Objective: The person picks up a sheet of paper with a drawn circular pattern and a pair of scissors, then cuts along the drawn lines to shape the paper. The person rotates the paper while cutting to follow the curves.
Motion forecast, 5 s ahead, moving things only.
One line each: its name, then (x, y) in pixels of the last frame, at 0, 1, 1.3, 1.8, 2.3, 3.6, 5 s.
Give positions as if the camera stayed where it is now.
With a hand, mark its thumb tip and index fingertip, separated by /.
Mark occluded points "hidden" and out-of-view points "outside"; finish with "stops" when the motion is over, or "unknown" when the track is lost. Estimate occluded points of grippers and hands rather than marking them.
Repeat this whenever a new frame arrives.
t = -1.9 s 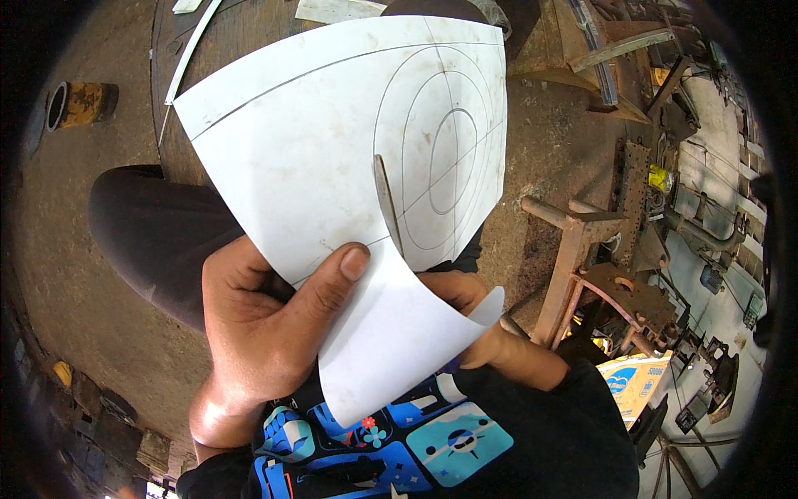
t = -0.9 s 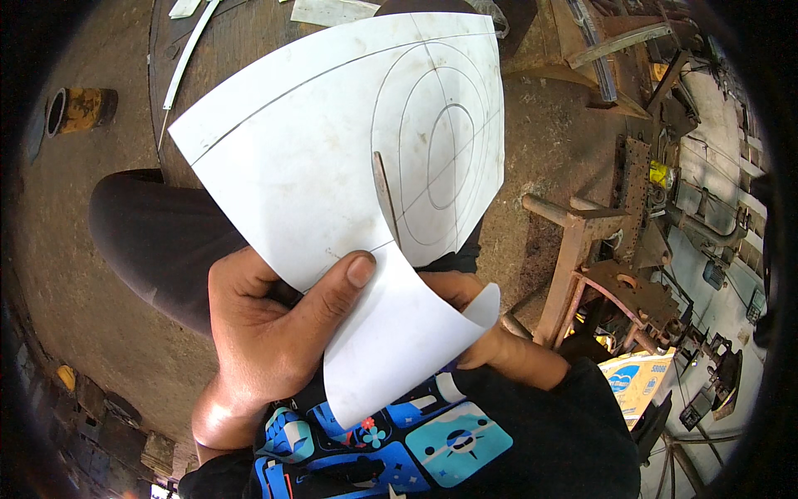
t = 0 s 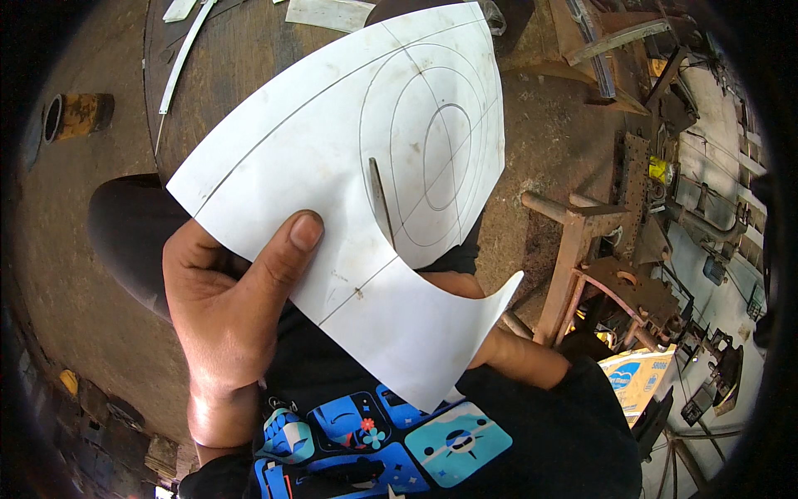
white paper sheet with drawn circles: (357, 190) (358, 194) (359, 195) (358, 193) (359, 194) (366, 195) (399, 180)

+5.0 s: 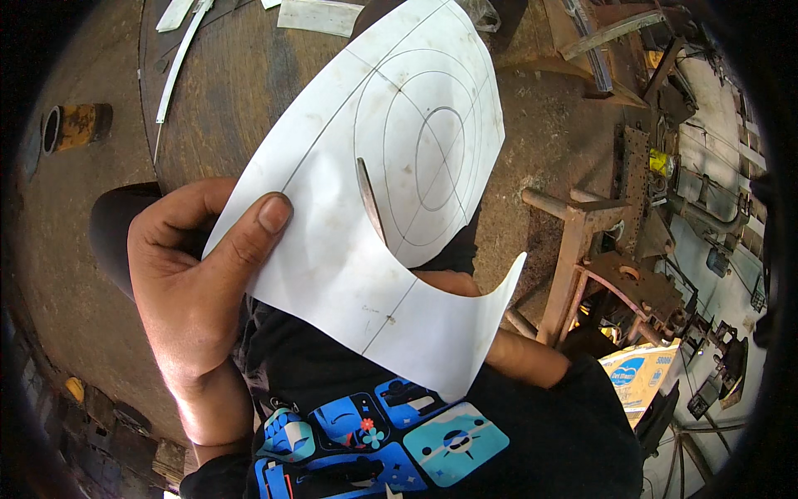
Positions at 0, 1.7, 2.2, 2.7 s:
left hand: (284, 204)/(271, 203) (293, 237)/(282, 237) (299, 243)/(287, 244) (302, 244)/(289, 246)

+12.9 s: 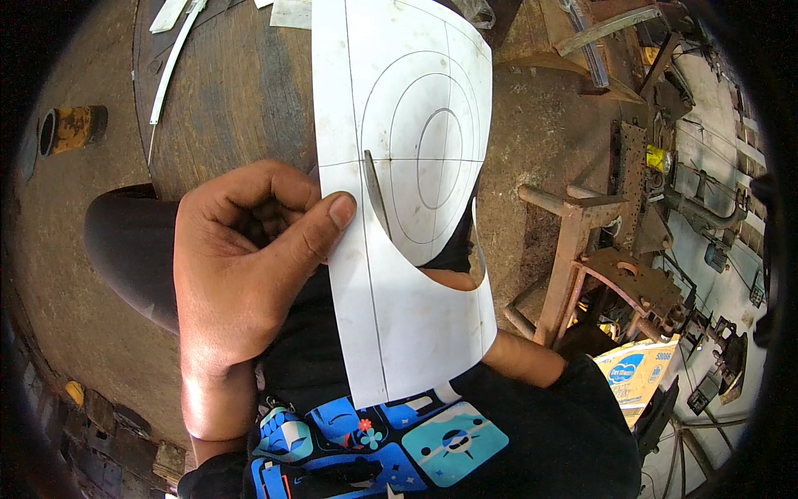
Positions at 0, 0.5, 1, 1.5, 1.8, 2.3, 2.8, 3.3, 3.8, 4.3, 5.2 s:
left hand: (346, 207)/(329, 219) (350, 215)/(329, 229) (348, 218)/(333, 234) (352, 221)/(333, 239) (353, 228)/(335, 246) (355, 232)/(339, 248) (360, 234)/(342, 251) (360, 236)/(344, 255) (348, 193)/(335, 207) (347, 177)/(337, 194) (349, 186)/(334, 198)

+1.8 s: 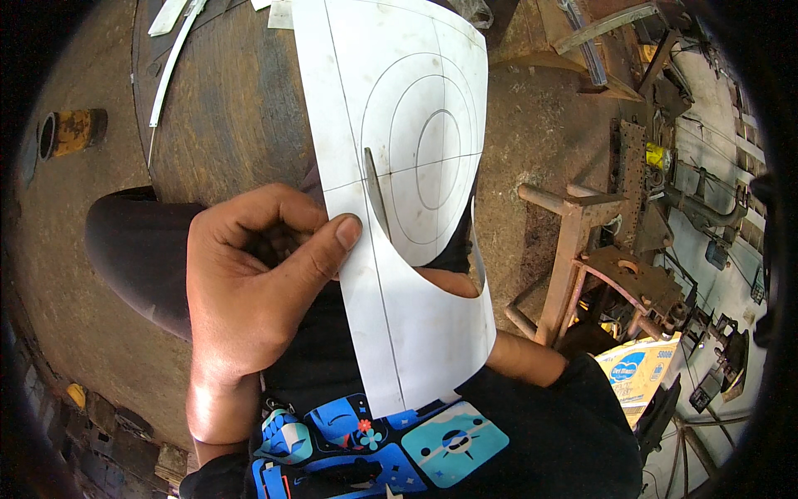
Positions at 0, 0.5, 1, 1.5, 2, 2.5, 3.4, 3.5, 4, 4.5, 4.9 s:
left hand: (351, 227)/(333, 245) (353, 231)/(337, 248) (358, 234)/(341, 251) (359, 235)/(343, 254) (346, 193)/(333, 207) (345, 177)/(334, 193) (347, 185)/(331, 198) (346, 188)/(333, 197) (343, 189)/(327, 204) (346, 197)/(331, 213) (351, 207)/(334, 219)
right hand: (401, 310)/(372, 289) (399, 307)/(365, 293) (398, 309)/(361, 302) (399, 299)/(357, 300) (410, 292)/(364, 300) (414, 279)/(364, 298) (417, 274)/(363, 297) (414, 282)/(363, 296) (416, 276)/(362, 294) (419, 273)/(363, 296) (396, 317)/(365, 290)

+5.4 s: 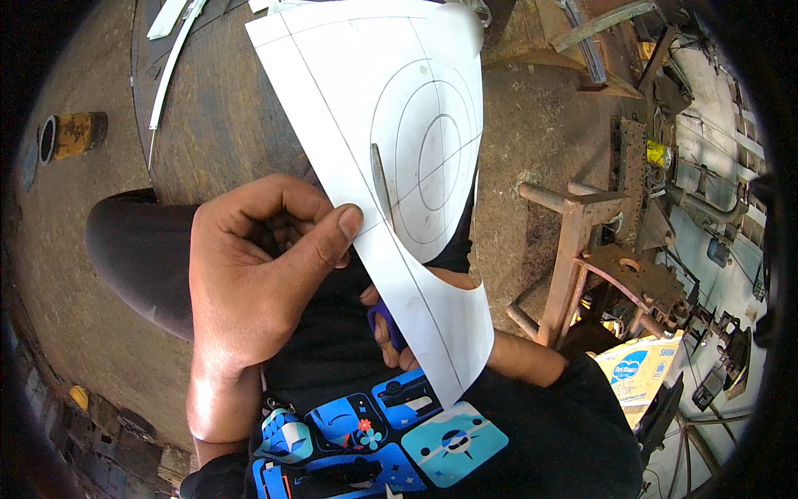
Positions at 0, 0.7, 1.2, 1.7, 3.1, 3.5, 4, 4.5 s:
white paper sheet with drawn circles: (409, 191) (414, 141) (414, 152) (417, 192) (410, 184) stops
purple-handled scissors: (388, 218) (383, 219) (381, 201) (392, 230) (389, 226) stops
left hand: (353, 219)/(340, 228) (321, 137)/(320, 152) (327, 158)/(314, 184) (341, 196)/(332, 209) (339, 201)/(329, 197) (338, 199)/(330, 199) (344, 206)/(335, 205) (345, 203)/(332, 203)
right hand: (394, 337)/(366, 294) (395, 311)/(367, 269) (402, 309)/(371, 270) (420, 292)/(375, 297) (418, 286)/(370, 301) (419, 291)/(374, 299) (420, 291)/(375, 299) (415, 296)/(374, 299)

